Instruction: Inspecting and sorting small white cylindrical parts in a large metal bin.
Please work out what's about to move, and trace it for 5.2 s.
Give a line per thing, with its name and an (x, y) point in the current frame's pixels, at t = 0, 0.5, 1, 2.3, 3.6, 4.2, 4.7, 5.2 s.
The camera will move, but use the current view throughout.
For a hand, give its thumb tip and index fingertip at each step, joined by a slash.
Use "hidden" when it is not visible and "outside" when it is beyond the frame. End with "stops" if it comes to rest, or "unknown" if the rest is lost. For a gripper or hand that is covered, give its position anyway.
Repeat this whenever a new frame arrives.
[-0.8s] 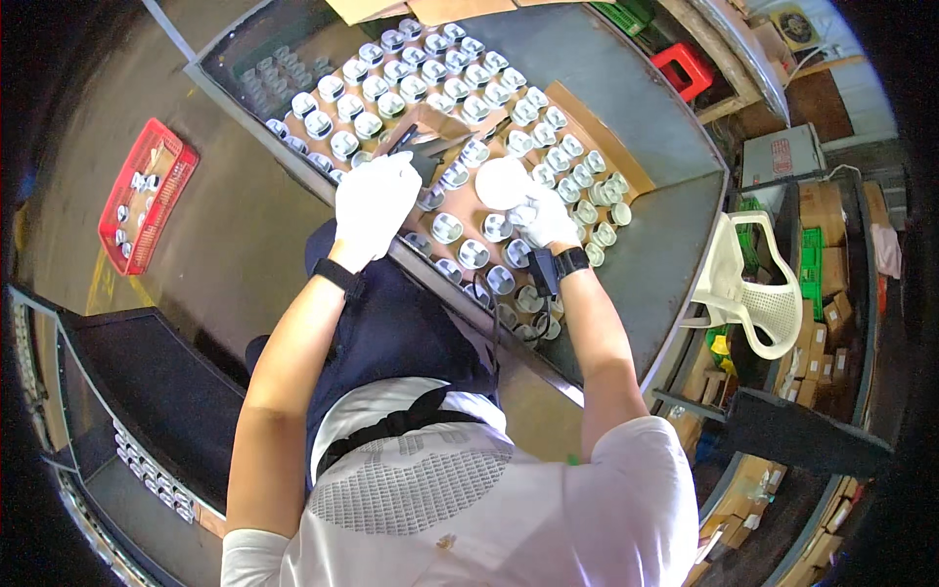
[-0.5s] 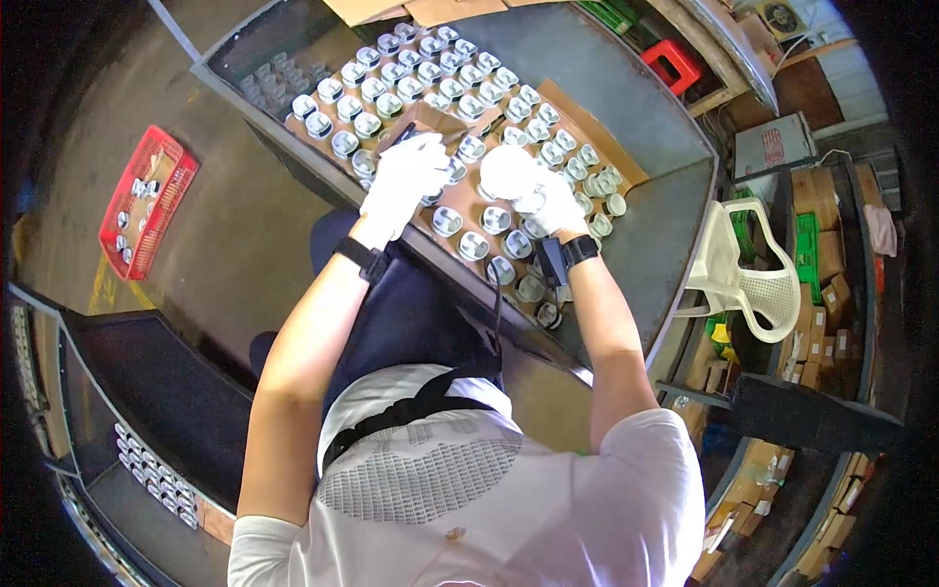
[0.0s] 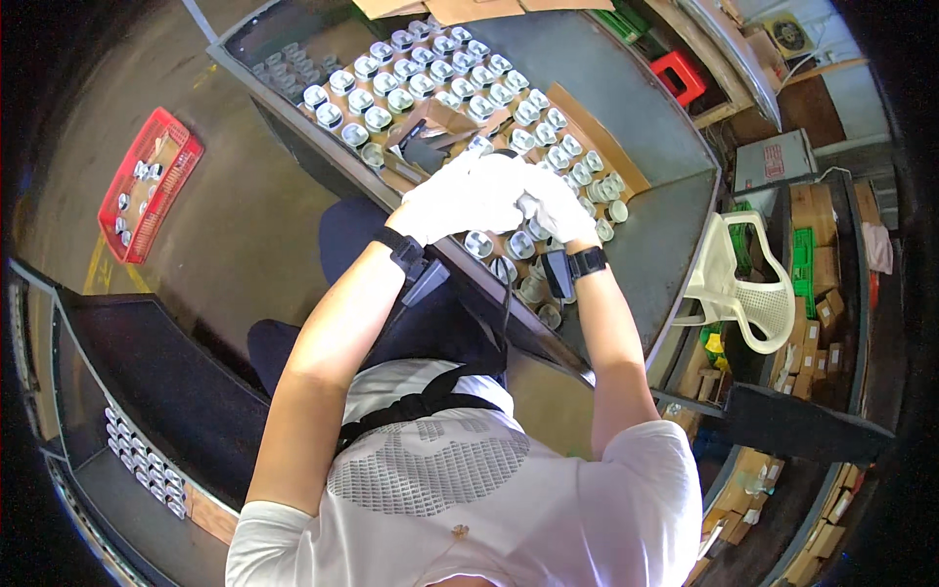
silver piston with dark skirt: (502, 172) (491, 178) (489, 179) (468, 152) (450, 155) (464, 160) (492, 174) (470, 199)
left hand: (513, 217)/(521, 169) (504, 203)/(486, 148) (502, 212)/(496, 159) (485, 181)/(469, 138) (478, 172)/(458, 135) (482, 181)/(466, 131) (446, 143)/(436, 118) (423, 161)/(425, 141)
right hand: (518, 187)/(510, 177) (506, 194)/(501, 184) (513, 187)/(502, 178) (493, 178)/(495, 153) (518, 160)/(509, 146) (523, 160)/(511, 142) (503, 183)/(493, 181) (476, 212)/(480, 213)

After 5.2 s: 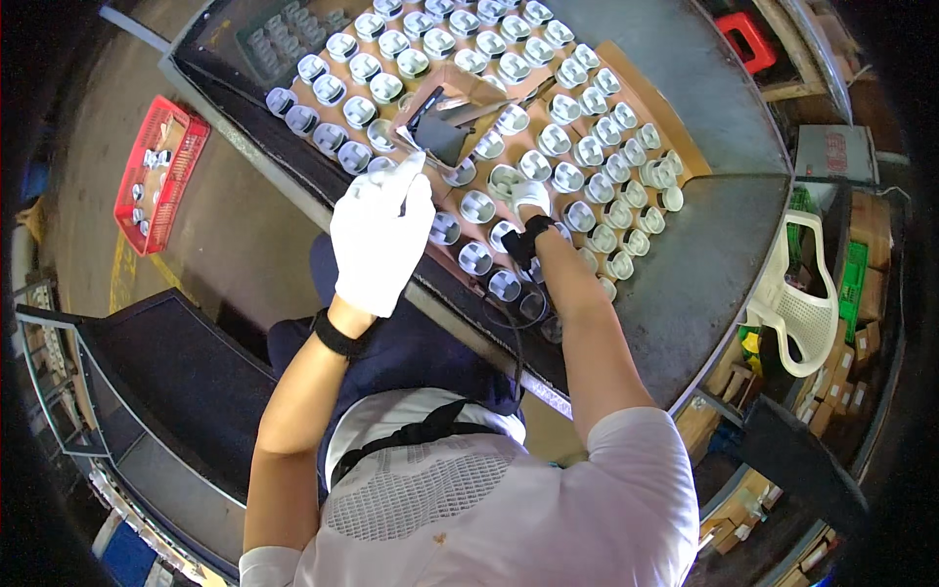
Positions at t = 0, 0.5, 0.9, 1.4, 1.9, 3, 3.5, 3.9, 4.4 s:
silver piston with dark skirt: (536, 166) (536, 166) (537, 168) (533, 144) (573, 156) (510, 207) (522, 207) (501, 191) (492, 204)
left hand: (423, 185)/(424, 157) (420, 188)/(425, 165) (420, 193)/(429, 166) (423, 191)/(425, 169) (434, 179)/(438, 162) (517, 214)/(523, 162) (532, 263)/(528, 163) (519, 225)/(523, 173) (503, 232)/(485, 165)
right hand: (515, 190)/(519, 189) (520, 181)/(523, 186) (524, 171)/(529, 169) (556, 153)/(548, 151) (576, 190)/(576, 162) (531, 223)/(527, 198) (558, 191)/(537, 186) (600, 174)/(579, 158) (550, 211)/(536, 191)

